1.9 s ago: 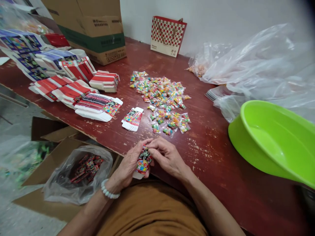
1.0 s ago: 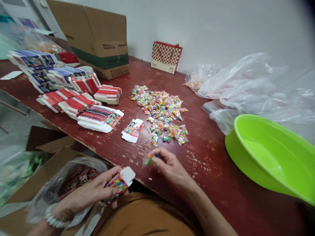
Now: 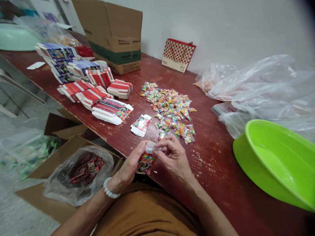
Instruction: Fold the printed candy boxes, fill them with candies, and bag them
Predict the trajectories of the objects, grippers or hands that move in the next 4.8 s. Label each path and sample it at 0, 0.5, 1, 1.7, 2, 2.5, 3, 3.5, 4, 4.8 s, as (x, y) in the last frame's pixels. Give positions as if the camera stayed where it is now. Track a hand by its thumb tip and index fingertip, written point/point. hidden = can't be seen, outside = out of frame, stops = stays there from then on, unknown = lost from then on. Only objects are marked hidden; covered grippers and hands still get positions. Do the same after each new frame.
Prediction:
printed candy box: (141, 124) (141, 124) (141, 124) (141, 124) (141, 124) (142, 121) (151, 159) (151, 154) (155, 153) (155, 153)
left hand: (148, 144)/(155, 146) (147, 142)/(157, 144) (141, 140)/(158, 142) unknown
right hand: (156, 150)/(156, 147) (151, 153)/(150, 154) (149, 149)/(151, 154) (157, 150)/(158, 144) (158, 151)/(157, 146) (162, 143)/(163, 138) (157, 150)/(155, 138) (158, 148)/(154, 149) (160, 146)/(156, 144) (160, 147)/(164, 137)

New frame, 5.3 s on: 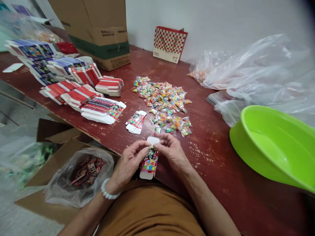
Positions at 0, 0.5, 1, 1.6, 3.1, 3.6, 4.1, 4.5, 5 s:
printed candy box: (150, 159) (147, 161) (149, 160) (148, 164) (148, 162) (137, 165) (140, 153) (148, 162) (142, 161)
wrapped candy packet: (157, 130) (157, 130) (157, 130) (157, 130) (157, 130) (156, 128) (152, 148) (152, 150) hidden
left hand: (151, 149)/(151, 146) (148, 143)/(157, 156) (149, 145)/(155, 161) (152, 149)/(160, 148) (149, 149)/(155, 144) (141, 159)/(138, 152) (136, 152)/(130, 147) (152, 171)/(156, 154) (147, 145)/(152, 150)
right hand: (154, 145)/(156, 141) (154, 148)/(152, 149) (152, 144)/(153, 147) (155, 152)/(153, 156) (148, 149)/(151, 150) (157, 134)/(153, 130) (154, 143)/(158, 139) (153, 145)/(153, 144) (147, 152)/(146, 143)

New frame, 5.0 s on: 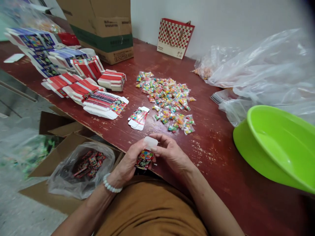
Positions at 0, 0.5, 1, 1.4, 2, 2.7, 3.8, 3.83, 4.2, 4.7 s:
printed candy box: (145, 157) (145, 159) (141, 160) (139, 161) (136, 160) (76, 169) hidden hidden hidden hidden
printed candy box: (139, 117) (139, 117) (139, 117) (139, 117) (139, 117) (139, 117) (148, 150) (149, 152) (150, 151) (149, 148)
left hand: (150, 141)/(155, 146) (142, 136)/(158, 140) (146, 143)/(154, 138) (142, 144)/(151, 139) (137, 143)/(145, 140) (84, 140)/(83, 132) (153, 157)/(158, 156) (154, 158)/(159, 160) (161, 164)/(164, 156) (162, 157)/(160, 152)
right hand: (151, 148)/(150, 139) (148, 147)/(148, 147) (145, 155)/(146, 150) (144, 149)/(144, 150) (139, 159)/(140, 145) (146, 150)/(146, 138) (154, 136)/(152, 129) (154, 137)/(151, 130) (153, 148)/(157, 125) (157, 145)/(159, 131)

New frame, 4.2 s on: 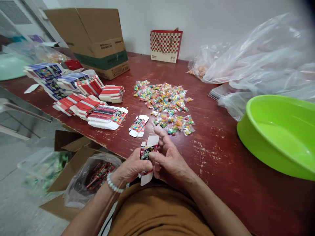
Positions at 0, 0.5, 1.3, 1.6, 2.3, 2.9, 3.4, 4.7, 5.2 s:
printed candy box: (148, 157) (147, 153) (150, 161) (152, 160) (151, 161) (148, 159) (148, 145) (154, 149) (156, 158)
left hand: (156, 168)/(162, 160) (159, 161)/(159, 156) (161, 174)/(159, 169) (163, 174)/(158, 173) (160, 180)/(161, 169) (155, 170)/(153, 167) (159, 155)/(156, 150) (157, 150)/(143, 134) (154, 148)/(152, 144)
right hand: (148, 153)/(153, 130) (153, 150)/(154, 136) (160, 161)/(157, 160) (158, 161)/(159, 161) (156, 161)/(158, 162) (158, 170)/(154, 164) (158, 156)/(157, 144) (159, 144)/(162, 132) (159, 146)/(161, 149)

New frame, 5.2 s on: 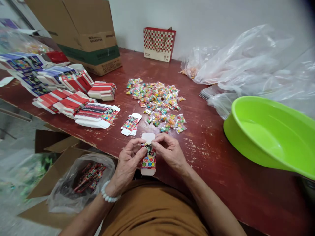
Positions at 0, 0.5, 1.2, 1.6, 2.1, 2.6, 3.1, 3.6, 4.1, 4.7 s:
printed candy box: (149, 156) (145, 162) (147, 160) (147, 163) (148, 161) (129, 182) (140, 163) (135, 162) (135, 163) (134, 168)
wrapped candy packet: (165, 128) (165, 128) (165, 128) (165, 128) (165, 128) (160, 135) (145, 147) (139, 151) hidden hidden
left hand: (147, 147)/(144, 143) (148, 147)/(144, 141) (147, 144)/(156, 158) (148, 146)/(157, 148) (146, 146)/(151, 140) (127, 181)/(129, 172) (142, 167)/(146, 161) (134, 146)/(147, 149) (136, 146)/(146, 150) (132, 144)/(148, 145)
right hand: (152, 144)/(154, 147) (153, 148)/(153, 149) (149, 145)/(149, 148) (149, 148)/(149, 151) (153, 142)/(151, 144) (159, 138)/(155, 135) (146, 141)/(148, 140) (145, 145)/(141, 146) (145, 145)/(147, 139) (140, 156)/(136, 157)

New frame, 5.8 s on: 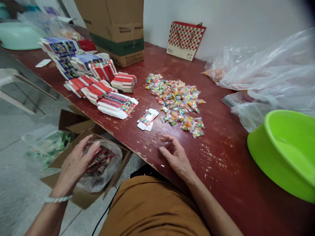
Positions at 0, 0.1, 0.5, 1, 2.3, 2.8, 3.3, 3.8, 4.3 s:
printed candy box: (148, 118) (148, 118) (148, 118) (146, 114) (159, 148) (164, 144) (162, 145) (162, 148) (162, 158)
right hand: (159, 148)/(161, 137) (160, 148)/(161, 139) (163, 146)/(162, 140) (164, 144)/(164, 139) (164, 149)/(161, 133) (168, 141)/(164, 135) (168, 141)/(165, 144) (168, 143)/(168, 133) (167, 144)/(168, 139)

